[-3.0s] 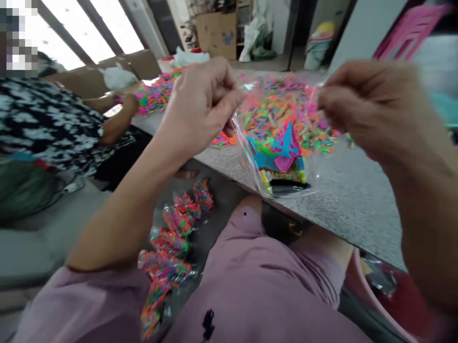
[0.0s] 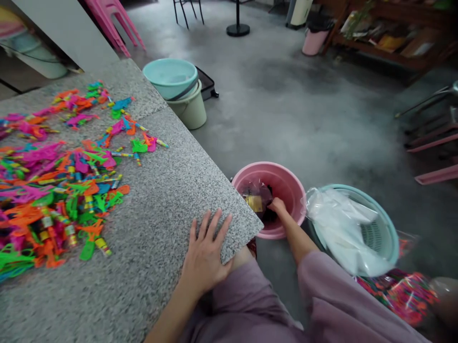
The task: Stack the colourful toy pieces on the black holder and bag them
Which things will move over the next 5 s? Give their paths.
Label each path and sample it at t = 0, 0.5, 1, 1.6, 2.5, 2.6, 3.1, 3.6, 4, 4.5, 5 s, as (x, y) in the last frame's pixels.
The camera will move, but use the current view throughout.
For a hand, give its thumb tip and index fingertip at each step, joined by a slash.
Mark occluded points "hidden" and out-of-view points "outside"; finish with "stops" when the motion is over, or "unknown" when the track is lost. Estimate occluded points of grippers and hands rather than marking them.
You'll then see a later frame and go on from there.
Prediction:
black slotted holder: hidden (287, 188) (187, 232) (174, 242) (185, 228) stops
green and orange toy gun: (92, 241) (92, 241) (92, 241) (148, 222) (164, 263) (164, 262) (163, 254) (146, 252) (118, 313) (127, 303) (133, 307)
left hand: (229, 252)/(231, 218) (237, 264)/(224, 221) (122, 299)/(81, 289) (197, 276)/(169, 255) (213, 259)/(206, 245) (215, 259)/(208, 246) (206, 263)/(202, 242) (134, 328)/(124, 300) outside/(129, 331) outside/(126, 321) outside/(122, 334)
right hand: (267, 203)/(271, 202) (313, 203)/(311, 207) (182, 213)/(184, 212) (143, 236)/(149, 227) (157, 282)/(159, 277) (156, 282)/(158, 276) (150, 280)/(163, 265) (143, 286)/(159, 281) (140, 340)/(108, 328) (141, 334)/(109, 321) outside/(132, 324)

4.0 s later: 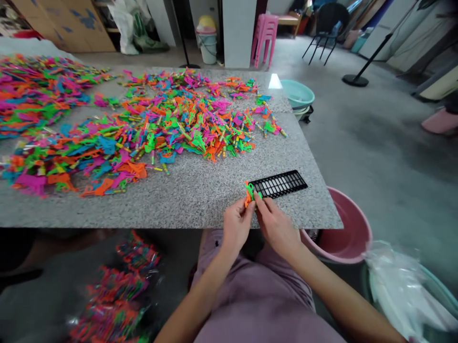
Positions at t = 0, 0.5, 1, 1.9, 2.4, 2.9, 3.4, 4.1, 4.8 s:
green and orange toy gun: (250, 194) (253, 194) (256, 198) (261, 271) (267, 279) (271, 288) (273, 285) (282, 295) (256, 234)
left hand: (254, 203)/(258, 206) (252, 208)/(258, 200) (257, 213)/(258, 203) (271, 279)/(273, 273) (278, 287)/(284, 290) (280, 298)/(286, 299) (282, 299)/(288, 290) (292, 319)/(295, 323) (267, 239)/(264, 234)
right hand: (263, 214)/(253, 195) (262, 212)/(252, 193) (258, 214)/(254, 205) (280, 288)/(267, 272) (288, 300)/(276, 283) (293, 308)/(279, 293) (293, 305)/(281, 289) (301, 313)/(292, 305) (280, 243)/(270, 227)

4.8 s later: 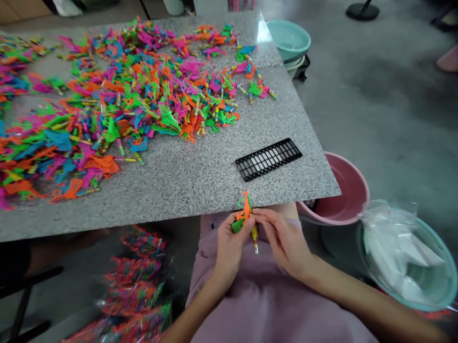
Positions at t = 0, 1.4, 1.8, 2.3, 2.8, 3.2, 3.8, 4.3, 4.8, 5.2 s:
green and orange toy gun: (244, 217) (248, 167) (245, 168) (240, 172) (226, 184) (227, 184) (226, 183) (229, 188) (228, 172) (227, 173)
green and blue toy gun: hidden hidden hidden hidden hidden hidden (230, 161) (226, 172) (224, 152) (226, 159)
orange and green toy gun: hidden hidden hidden hidden (223, 104) (223, 104) (223, 104) (223, 104) (238, 117) (259, 155)
left hand: (255, 222)/(252, 215) (270, 208)/(265, 193) (248, 179)/(246, 176) (244, 179)/(245, 178) (230, 192)/(233, 190) (232, 191)/(234, 189) (233, 191)/(233, 190) (233, 192)/(235, 192) (217, 171)/(230, 166) (225, 161)/(235, 166)
right hand: (268, 224)/(257, 209) (244, 179)/(246, 173) (256, 179)/(248, 167) (244, 140)/(237, 138) (224, 124)/(220, 128) (219, 129)/(221, 135) (227, 172)/(226, 170) (227, 172)/(220, 168) (255, 134)/(253, 136) (238, 189)/(238, 188)

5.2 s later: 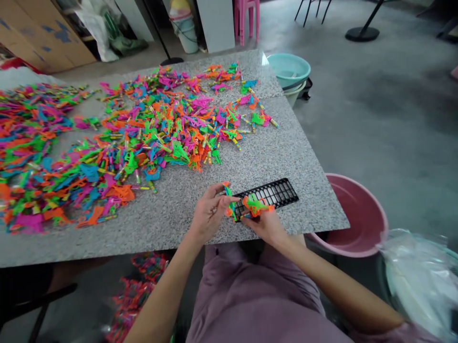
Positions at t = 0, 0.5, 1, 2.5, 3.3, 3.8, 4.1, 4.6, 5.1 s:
green and blue toy gun: (229, 195) (225, 190) (222, 189) (217, 187) (217, 185) (215, 186) (216, 183) (216, 183) hidden
orange and green toy gun: (255, 205) (236, 212) (234, 217) (221, 179) (213, 185) (208, 192) (207, 191) (214, 192) (211, 193)
orange and green toy gun: hidden hidden hidden (257, 177) (236, 186) (223, 191) stops
blue toy gun: hidden hidden hidden (232, 136) (232, 136) (227, 134) (251, 164) (246, 204) (231, 203)
left hand: (227, 200)/(238, 200) (229, 201)/(235, 190) (228, 202)/(232, 189) (238, 214)/(234, 196) (236, 211)/(226, 183) (231, 208)/(230, 193) (235, 209)/(234, 195) (231, 212)/(233, 189) (228, 211)/(231, 185)
right hand: (242, 219)/(243, 218) (241, 217)/(237, 215) (243, 220)/(238, 222) (247, 189)/(248, 185) (231, 195)/(226, 191) (229, 146)/(233, 142) (242, 183)/(247, 182) (241, 214)/(240, 209) (238, 213)/(234, 208)

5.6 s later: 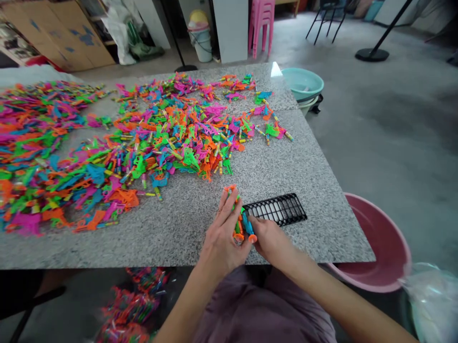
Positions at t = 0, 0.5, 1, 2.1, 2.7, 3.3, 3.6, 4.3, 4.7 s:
green and orange toy gun: (235, 232) (237, 233) (235, 233) (236, 228) (236, 226) (236, 228) (232, 221) stops
orange and green toy gun: (238, 227) (240, 230) (237, 231) (239, 226) (239, 222) (239, 223) (235, 217) stops
orange and green toy gun: (238, 210) (239, 209) (237, 209) (240, 206) (240, 206) (237, 204) (232, 202) (235, 201) (237, 200)
blue toy gun: (248, 226) (248, 223) (241, 221) (251, 225) (255, 217) (255, 219) (249, 218) (244, 220) (248, 221)
orange and pink toy gun: (237, 146) (237, 146) (250, 160) (260, 195) (256, 187) (244, 196) stops
pink and blue toy gun: hidden hidden (240, 150) (258, 186) (258, 186) (258, 186) (258, 186) (284, 174) (255, 216)
left hand: (246, 232)/(247, 200) (249, 229)/(253, 210) (246, 229)/(249, 216) (250, 229)/(252, 215) (251, 227)/(245, 205) (248, 225)/(252, 205) stops
right hand: (256, 235)/(246, 228) (255, 199)/(247, 197) (265, 164)/(261, 165) (252, 204)/(249, 201) (246, 202)/(243, 197) (240, 195)/(235, 188) (242, 171)/(239, 167) (273, 195)/(269, 192) (247, 227)/(248, 226)

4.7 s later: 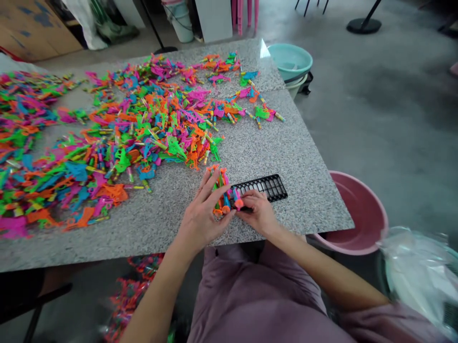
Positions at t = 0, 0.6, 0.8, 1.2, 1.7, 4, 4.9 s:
pink and blue toy gun: (237, 197) (233, 206) (231, 205) (236, 199) (238, 194) (231, 199) (225, 201)
left hand: (232, 209)/(233, 187) (229, 210)/(231, 182) (229, 209)/(229, 182) (238, 210)/(228, 182) (232, 209)/(228, 177) (233, 211)/(240, 200) (232, 210)/(238, 192)
right hand: (236, 211)/(237, 210) (236, 212)/(238, 212) (235, 210)/(238, 211) (236, 210)/(237, 210) (238, 208)/(232, 187) (229, 192)/(225, 182) (253, 135)/(252, 135)

